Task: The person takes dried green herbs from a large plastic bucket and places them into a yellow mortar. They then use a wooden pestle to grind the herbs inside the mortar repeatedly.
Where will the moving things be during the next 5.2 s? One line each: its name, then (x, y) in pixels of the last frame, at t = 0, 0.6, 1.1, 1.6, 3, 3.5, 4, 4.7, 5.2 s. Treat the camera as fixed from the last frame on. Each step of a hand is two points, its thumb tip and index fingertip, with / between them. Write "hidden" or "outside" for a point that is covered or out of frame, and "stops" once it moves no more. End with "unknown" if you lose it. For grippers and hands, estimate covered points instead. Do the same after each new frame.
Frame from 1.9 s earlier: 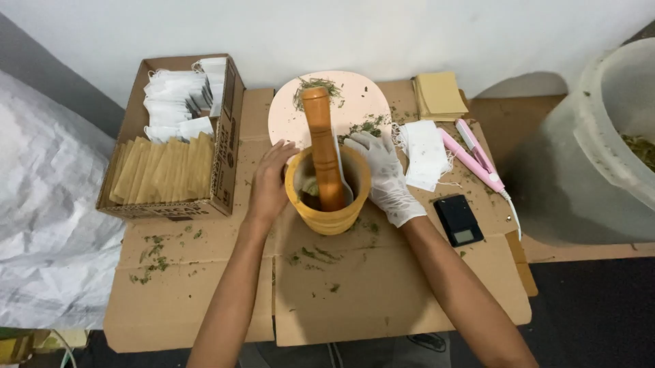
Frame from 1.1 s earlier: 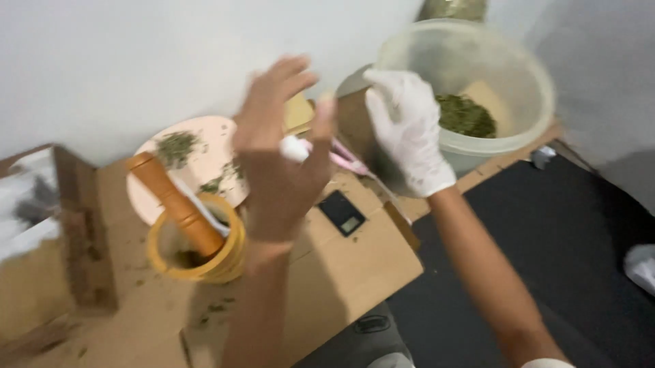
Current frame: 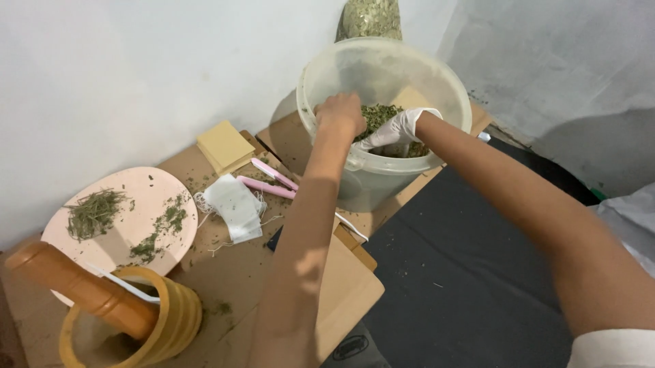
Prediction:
wooden pestle: (82, 289) (82, 289) (82, 289) (82, 289) (82, 289) (82, 289) (87, 278) (4, 342) outside
handful of dried green herbs: hidden hidden (385, 148) (378, 105) (385, 70) (204, 153) (94, 265) (105, 294) (91, 324)
left hand: (361, 119)/(353, 113) (366, 110)/(356, 99) (370, 108)/(361, 98) (366, 96)/(360, 99) (345, 73)/(331, 59) (79, 200)/(137, 146) (57, 249)/(30, 240) (24, 307)/outside outside
right hand: (364, 145)/(371, 158) (353, 163)/(368, 172) (369, 176)/(361, 173) (368, 117)/(368, 105) (379, 66)/(380, 66) (197, 155)/(175, 137) (74, 284)/(75, 253) (86, 314)/(79, 292) (72, 356)/(59, 342)

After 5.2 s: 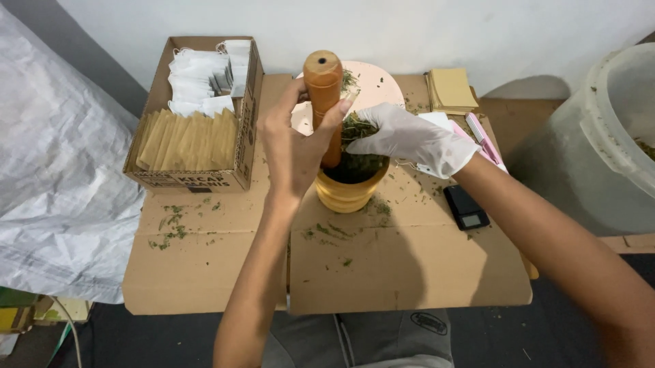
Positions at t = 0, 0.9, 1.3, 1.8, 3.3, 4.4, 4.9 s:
wooden pestle: (326, 108) (329, 110) (326, 116) (328, 121) (377, 146) stops
white plastic spoon: hidden hidden (353, 132) (355, 118) (396, 134) stops
handful of dried green herbs: (358, 141) (352, 168) (352, 168) (352, 168) hidden hidden hidden
left hand: (349, 101)/(326, 78) (350, 105)/(328, 87) (346, 109)/(325, 90) (346, 110)/(329, 94) (391, 109)/(322, 56) (598, 146)/(603, 121) (644, 141)/outside
right hand: (338, 152)/(332, 139) (347, 138)/(340, 132) (345, 130)/(347, 110) (350, 85)/(355, 106) (502, 105)/(509, 91) (633, 155)/(628, 166) (626, 174)/(610, 177)

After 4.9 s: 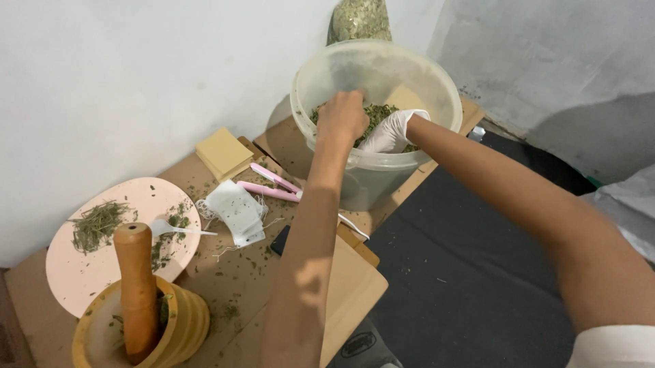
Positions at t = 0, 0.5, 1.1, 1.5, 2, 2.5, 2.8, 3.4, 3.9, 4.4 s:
wooden pestle: (138, 291) (138, 291) (138, 291) (138, 291) (138, 291) (138, 291) (138, 291) (135, 292) outside outside
handful of dried green herbs: hidden hidden hidden (372, 140) (366, 90) (219, 124) (75, 245) (43, 257) (90, 269) (135, 341)
left hand: (362, 117)/(364, 102) (357, 112)/(361, 103) (358, 101)/(361, 110) (363, 79)/(365, 84) (316, 75)/(320, 102) (155, 111)/(201, 97) outside (154, 305)/(140, 292) outside outside
right hand: (371, 145)/(368, 149) (364, 163)/(354, 164) (362, 174)/(356, 170) (367, 158)/(343, 146) (366, 88)/(357, 82) (217, 123)/(193, 117) (61, 250)/(35, 252) (23, 274)/(22, 265) (72, 288)/(80, 280) (104, 349)/(105, 343)

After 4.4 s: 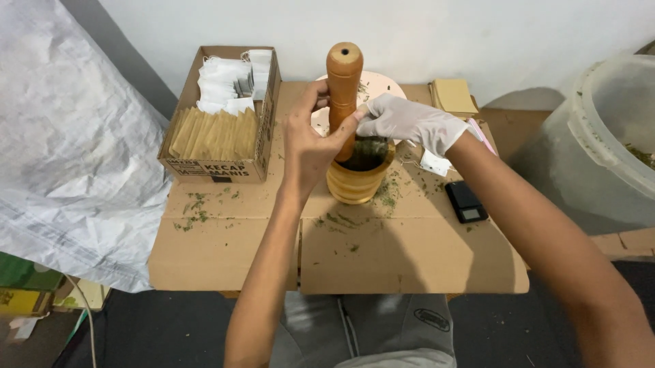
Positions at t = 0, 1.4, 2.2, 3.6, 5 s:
wooden pestle: (343, 100) (368, 104) (373, 122) (395, 99) (368, 112)
left hand: (366, 112)/(345, 86) (351, 129)/(355, 114) (349, 116)/(359, 102) (339, 141)/(353, 119) (338, 141)/(350, 123)
right hand: (356, 139)/(353, 138) (343, 86)/(355, 94) (365, 68)/(390, 60) (376, 73)/(385, 93) (344, 97)/(357, 113)

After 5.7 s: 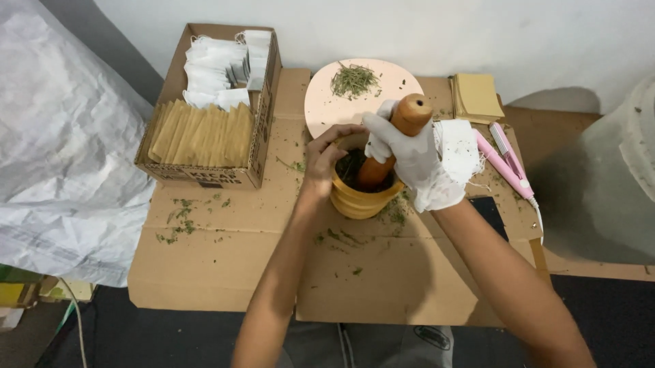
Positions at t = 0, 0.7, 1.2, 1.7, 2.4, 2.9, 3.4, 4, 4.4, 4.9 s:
wooden pestle: (392, 143) (401, 141) (399, 137) (409, 145) (407, 142) (401, 139) (378, 151) (418, 140) (400, 125) (382, 118)
left hand: (347, 153)/(365, 127) (354, 129)/(366, 122) (353, 126)/(364, 117) (336, 125)/(349, 128) (343, 126)/(365, 125) (344, 130)/(371, 126) (338, 131)/(368, 133) (346, 148)/(349, 130) (350, 116)/(361, 109) (361, 118)/(378, 117)
right hand: (365, 117)/(382, 126) (380, 105)/(392, 124) (364, 113)/(381, 133) (378, 115)/(391, 131) (370, 124)/(377, 123) (366, 122)/(376, 132) (367, 114)/(382, 134) (394, 105)/(406, 128) (370, 92)/(382, 119) (353, 90)/(363, 118)

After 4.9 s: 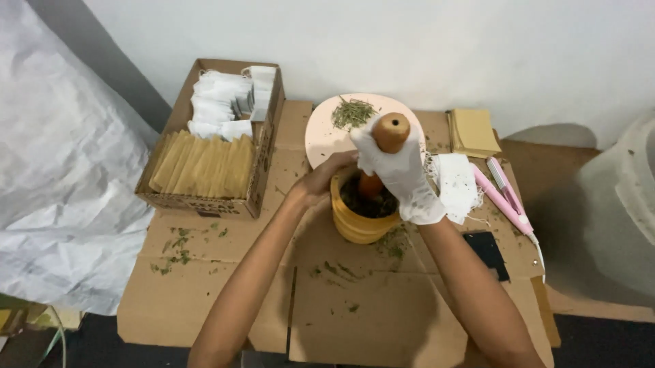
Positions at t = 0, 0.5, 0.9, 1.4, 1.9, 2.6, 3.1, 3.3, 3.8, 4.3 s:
wooden pestle: (381, 156) (383, 153) (382, 156) (388, 157) (393, 162) (390, 160) (402, 152) (386, 154) (372, 167) (384, 162)
left hand: (361, 151)/(377, 150) (363, 152)/(372, 138) (359, 159)/(372, 148) (362, 153)/(375, 140) (359, 155)/(374, 148) (361, 152)/(375, 149) (358, 157)/(375, 147) (359, 154)/(379, 145) (354, 151)/(375, 141) (358, 157)/(370, 138)
right hand: (353, 128)/(362, 155) (351, 138)/(364, 153) (349, 146)/(363, 153) (351, 139)/(361, 144) (364, 141)/(377, 155) (359, 140)/(374, 155) (379, 130)/(388, 149) (356, 136)/(371, 154) (340, 144)/(348, 159) (353, 144)/(366, 160)

